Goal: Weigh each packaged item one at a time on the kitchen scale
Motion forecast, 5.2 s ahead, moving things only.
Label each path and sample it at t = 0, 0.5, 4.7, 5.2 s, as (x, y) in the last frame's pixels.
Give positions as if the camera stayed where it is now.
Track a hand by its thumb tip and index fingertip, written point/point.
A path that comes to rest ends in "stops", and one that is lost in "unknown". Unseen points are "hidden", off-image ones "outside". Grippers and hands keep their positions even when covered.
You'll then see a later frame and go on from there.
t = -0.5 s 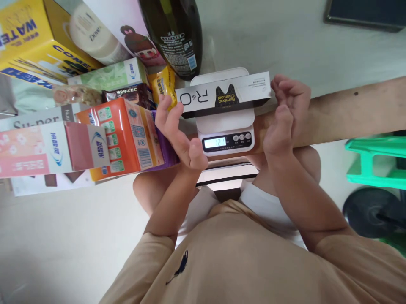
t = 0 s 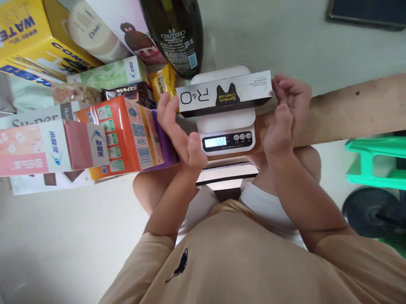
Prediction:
black and white R&O toothpaste box: (225, 94) (224, 93) outside outside
pink floral toothpaste box: (51, 147) (51, 147) outside (229, 87)
left hand: (193, 143)/(175, 99) (189, 134)/(170, 97) unknown
right hand: (281, 110)/(277, 86) (265, 108)/(269, 85) (104, 201)/(42, 161) (291, 173)/(327, 102)

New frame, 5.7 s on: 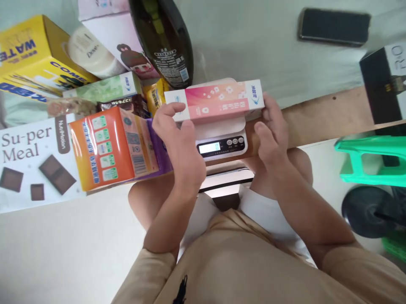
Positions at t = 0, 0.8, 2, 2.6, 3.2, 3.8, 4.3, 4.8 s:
pink floral toothpaste box: (214, 101) (213, 106) (213, 106) (214, 103) (235, 117) outside outside outside
left hand: (184, 124)/(185, 102) (156, 125)/(162, 107) (189, 119)/(164, 102) (194, 124)/(164, 89) (207, 141)/(189, 96) (222, 165)/(211, 99) (212, 145)/(209, 99) (213, 144)/(212, 102)
right hand: (256, 125)/(258, 93) (271, 130)/(286, 93) (272, 127)/(278, 99) (254, 128)/(264, 97) (250, 140)/(286, 95) outside (391, 107)/outside (384, 130)/outside

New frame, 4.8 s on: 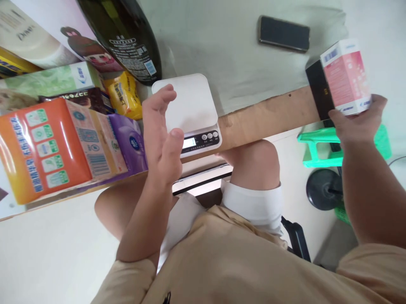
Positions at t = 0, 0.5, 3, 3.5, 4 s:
pink floral toothpaste box: (346, 78) (346, 77) (337, 80) stops
orange soap multipack: (57, 149) (57, 149) (66, 154) (153, 102) (190, 87)
right hand: (326, 122)/(357, 97) (320, 119)/(356, 92) (90, 227)/(83, 150) (192, 164)/(174, 99) (221, 114)/(204, 79)

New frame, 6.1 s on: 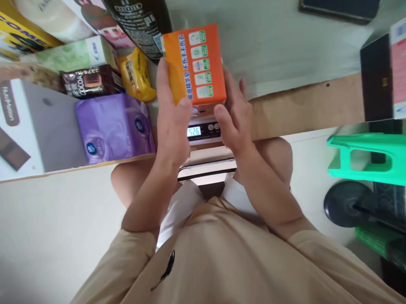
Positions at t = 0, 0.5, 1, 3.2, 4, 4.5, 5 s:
orange soap multipack: (194, 69) (338, 72) (371, 85) hidden (362, 93) stops
brown cocoa snack packet: (91, 82) (91, 82) (91, 82) (91, 82) (91, 82) (96, 87) (85, 75)
right hand: (210, 105)/(207, 64) (371, 106)/(392, 56) unknown

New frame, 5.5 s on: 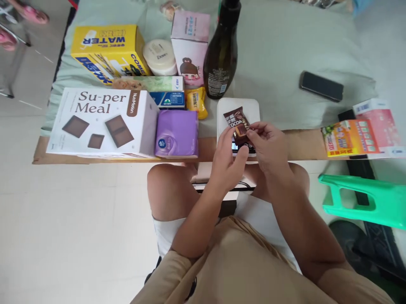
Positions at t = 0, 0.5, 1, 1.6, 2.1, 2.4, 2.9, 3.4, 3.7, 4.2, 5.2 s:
brown cocoa snack packet: (239, 127) (245, 121) (245, 121) (237, 112) (263, 118) (379, 130) (367, 128) (366, 132) stops
small yellow soap packet: (196, 102) (196, 102) (196, 102) (196, 102) (196, 102) (196, 102) (196, 102) (196, 102) (196, 102) (195, 103) (221, 88)
left hand: (245, 145)/(239, 128) (225, 142)/(225, 126) (221, 142)/(226, 152) (231, 143)/(234, 150) (229, 144)/(235, 149) (235, 142)/(237, 149) (239, 144)/(246, 148) (230, 150)/(242, 155) (158, 155)/(193, 162) (141, 148)/(188, 158) (184, 146)/(205, 140)
right hand: (246, 131)/(248, 129) (279, 134)/(272, 133) (282, 145)/(268, 148) (229, 117)/(234, 107) (262, 125)/(266, 108) (358, 143)/(370, 124) (362, 132)/(363, 122) (302, 141)/(295, 132) (225, 136)/(220, 129) (198, 108)/(196, 101) (223, 100)/(226, 101)

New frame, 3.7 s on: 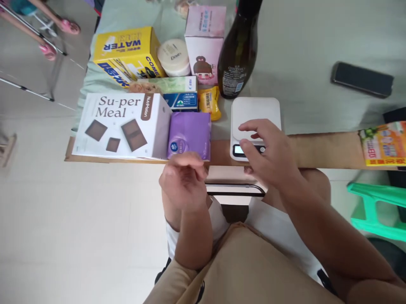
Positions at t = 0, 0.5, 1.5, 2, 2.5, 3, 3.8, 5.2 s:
small yellow soap packet: (209, 102) (208, 102) (239, 86) (268, 115) (263, 115) (265, 116) (265, 116) (318, 114)
left hand: (168, 164)/(205, 170) (151, 155)/(200, 165) (197, 153)/(219, 146) (268, 142)/(261, 113) unknown
right hand: (241, 139)/(235, 131) (211, 107)/(210, 99) (240, 99)/(244, 100) (272, 128)/(270, 125) (277, 119)/(276, 115) (299, 123)/(291, 120) (289, 123)/(283, 122) (321, 125)/(311, 131)

